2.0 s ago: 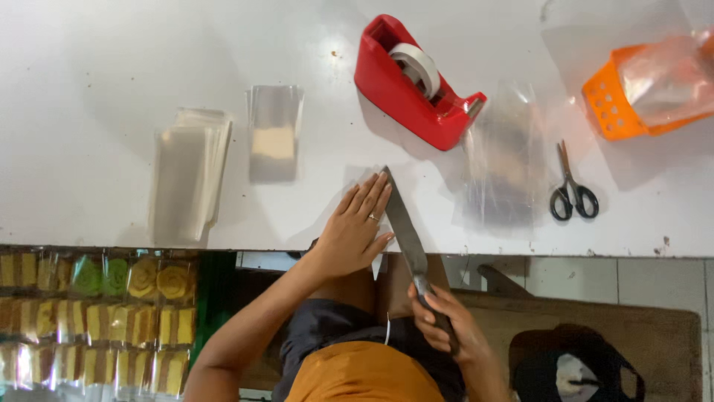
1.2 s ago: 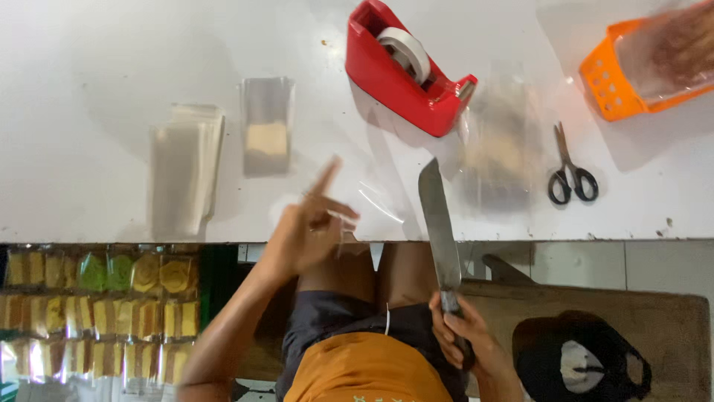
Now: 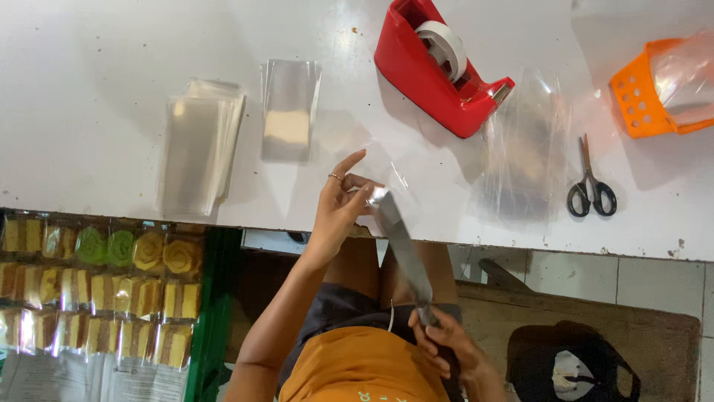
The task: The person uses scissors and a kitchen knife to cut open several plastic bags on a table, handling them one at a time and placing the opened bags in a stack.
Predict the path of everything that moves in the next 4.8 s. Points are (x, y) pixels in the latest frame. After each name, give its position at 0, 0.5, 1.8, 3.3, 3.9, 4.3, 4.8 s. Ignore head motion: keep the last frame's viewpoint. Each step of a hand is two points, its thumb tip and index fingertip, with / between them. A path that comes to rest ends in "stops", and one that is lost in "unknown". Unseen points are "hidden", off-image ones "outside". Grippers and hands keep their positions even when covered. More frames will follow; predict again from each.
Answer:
kitchen knife with dark handle: (417, 285) (412, 268) (416, 248) (497, 253) (549, 284) (521, 242) (459, 236)
clear plastic bag: (382, 190) (379, 192) (371, 197) (397, 227) (544, 146) (518, 153) hidden
clear plastic bag: (289, 111) (289, 111) (289, 111) (289, 111) (289, 111) (281, 106) (287, 158)
left hand: (372, 187)/(362, 153) (376, 196)/(352, 151) (407, 211)/(395, 164) (378, 236)/(403, 239) (552, 138)/(583, 75) (303, 128)/(287, 113) (306, 160)/(287, 135)
right hand: (426, 329)/(411, 323) (424, 302)/(403, 303) (430, 276)/(410, 281) (496, 292)/(471, 287) (536, 316)/(511, 303) (506, 284)/(485, 272) (445, 286)/(432, 274)

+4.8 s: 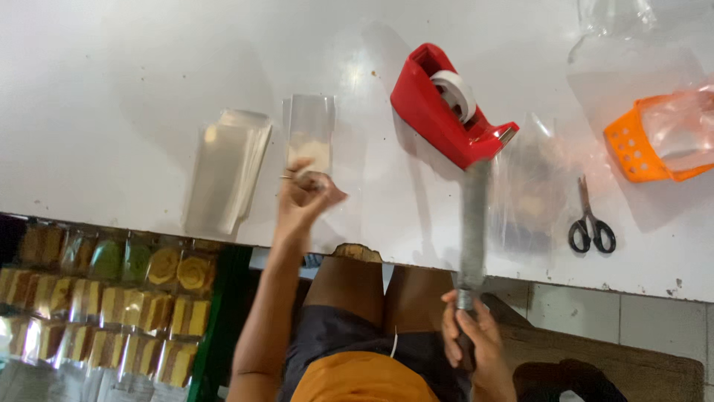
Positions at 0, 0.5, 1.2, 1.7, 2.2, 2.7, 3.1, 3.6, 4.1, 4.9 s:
kitchen knife with dark handle: (471, 266) (427, 317) (424, 306) (410, 270) (413, 261) (448, 256) (470, 275) (455, 291) (409, 315) (419, 306)
clear plastic bag: (312, 184) (356, 178) (384, 211) (385, 221) (384, 217) (390, 227) (385, 226) (382, 184) (367, 171) (371, 174)
left hand: (333, 186)/(316, 164) (372, 186)/(360, 196) (393, 207)/(385, 196) (407, 230)/(396, 189) (410, 228)/(399, 188) (412, 257)/(415, 214) (420, 293)/(398, 246) (367, 198)/(364, 200) (367, 171)/(352, 166) (361, 185)/(348, 175)
right hand: (457, 315)/(444, 302) (429, 358)/(419, 350) (427, 349)/(413, 340) (415, 299)/(397, 301) (424, 295)/(407, 300) (456, 291)/(437, 294) (473, 309)/(451, 309) (459, 339)/(440, 337) (421, 351)/(406, 353) (429, 339)/(412, 344)

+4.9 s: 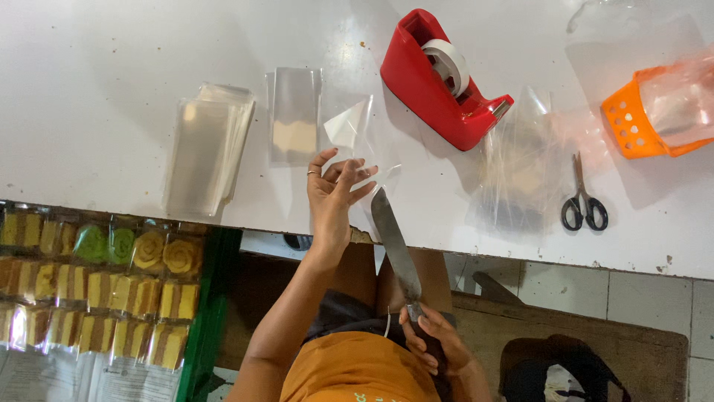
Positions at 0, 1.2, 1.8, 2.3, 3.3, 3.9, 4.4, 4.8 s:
kitchen knife with dark handle: (409, 285) (409, 274) (421, 253) (401, 235) (439, 252) (516, 263) (553, 275) (574, 300)
clear plastic bag: (359, 151) (397, 184) (370, 184) (375, 190) (385, 196) (399, 203) (513, 178) (538, 166)
left hand: (348, 161)/(334, 151) (351, 197)/(322, 161) (371, 204)/(366, 169) (409, 203)/(392, 163) (418, 214)/(403, 166) (417, 249)/(406, 174) (486, 210)/(502, 194) (532, 161)/(556, 117)
right hand: (419, 317)/(402, 321) (418, 305)/(401, 310) (430, 283)/(410, 289) (412, 260)/(389, 265) (453, 274)/(434, 284) (520, 300)/(495, 302) (548, 316)/(522, 312) (559, 339)/(531, 323)

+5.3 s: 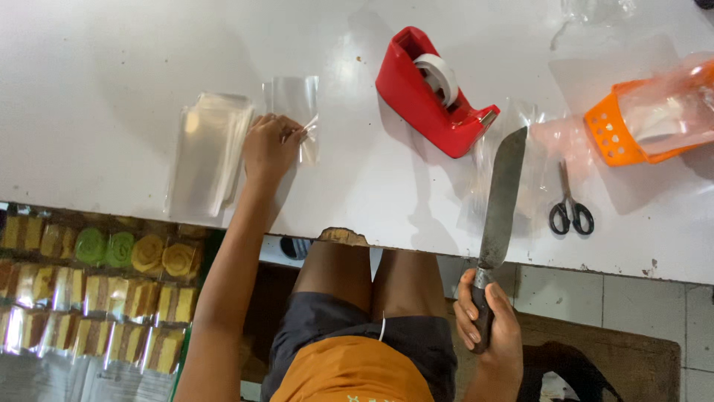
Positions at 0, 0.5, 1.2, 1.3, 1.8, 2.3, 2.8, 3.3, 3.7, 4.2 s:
kitchen knife with dark handle: (494, 240) (458, 253) (403, 302) (400, 302) (404, 299) (412, 299) (405, 256) (411, 289) (401, 244) (430, 246)
clear plastic bag: (295, 123) (326, 176) (348, 168) (349, 169) (353, 173) (357, 167) (378, 197) (367, 203) (370, 204) (372, 213)
left hand: (301, 135)/(299, 134) (323, 171)/(330, 151) (360, 166)/(340, 156) (358, 164)/(340, 155) (361, 164)/(342, 151) (370, 169)/(353, 156) (367, 213)/(331, 176) (389, 212)/(380, 174) (392, 214)/(382, 176) (404, 254)/(401, 206)
right hand: (490, 286)/(465, 279) (454, 292)/(434, 288) (411, 331)/(398, 332) (409, 332)/(395, 333) (410, 332)/(397, 330) (417, 329)/(403, 329) (412, 291)/(392, 295) (422, 312)/(404, 320) (418, 269)/(398, 280) (440, 270)/(422, 277)

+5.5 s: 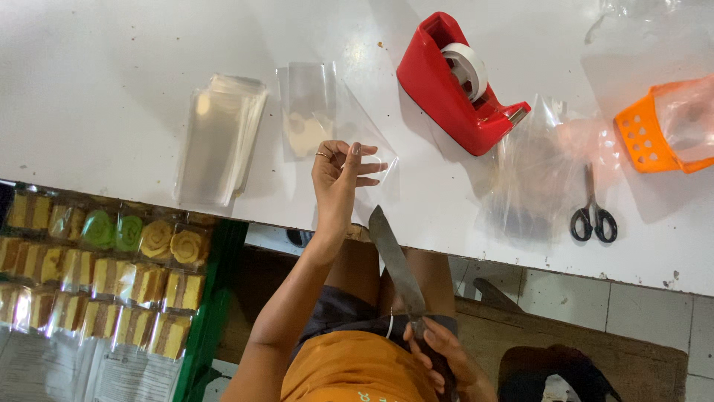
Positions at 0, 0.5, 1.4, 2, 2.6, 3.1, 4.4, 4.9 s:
kitchen knife with dark handle: (412, 299) (417, 274) (426, 281) (429, 259) (487, 280) (544, 315) (444, 276) (411, 295)
clear plastic bag: (359, 151) (375, 191) (374, 201) (382, 210) (396, 210) (555, 158) (532, 177) hidden
clear plastic bag: (309, 111) (309, 111) (309, 111) (309, 111) (309, 111) (309, 111) (364, 171) (377, 144)
left hand: (356, 144)/(353, 154) (376, 211)/(347, 162) (398, 211)/(393, 172) (403, 222)/(404, 182) (375, 259)/(404, 234) (554, 150)/(573, 125) (367, 185)/(337, 143) (386, 164)/(379, 166)
right hand: (424, 331)/(407, 337) (427, 302)/(405, 308) (441, 305)/(418, 312) (444, 286)/(423, 295) (494, 308)/(470, 308) (537, 350)/(508, 343) (445, 317)/(426, 316) (417, 328)/(399, 331)

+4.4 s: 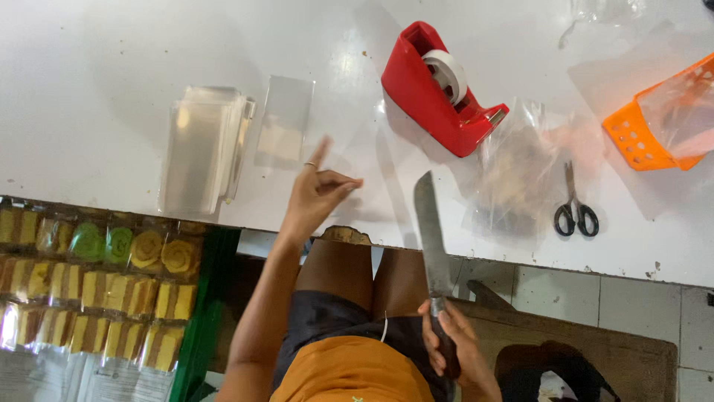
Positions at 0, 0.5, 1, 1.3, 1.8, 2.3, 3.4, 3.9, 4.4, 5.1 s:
kitchen knife with dark handle: (436, 274) (405, 294) (413, 274) (404, 265) (396, 256) (408, 268) (434, 245) (444, 264) (429, 286) (403, 286)
clear plastic bag: (355, 173) (366, 146) (377, 197) (373, 187) (369, 190) (368, 194) (371, 206) (362, 227) (363, 152) (367, 162)
left hand: (358, 186)/(327, 146) (376, 165)/(369, 168) (387, 200)/(381, 185) (367, 220)/(334, 181) (390, 214)/(380, 174) (390, 216)/(382, 175) (384, 228)/(398, 199) (345, 247)/(366, 231) (357, 148)/(341, 131) (374, 169)/(359, 144)
right hand: (439, 314)/(420, 314) (412, 326)/(395, 331) (418, 307)/(399, 310) (413, 292)/(390, 299) (408, 283)/(387, 291) (420, 292)/(401, 301) (444, 274)/(422, 281) (451, 294)/(428, 297) (438, 322)/(416, 326) (413, 317)/(396, 322)

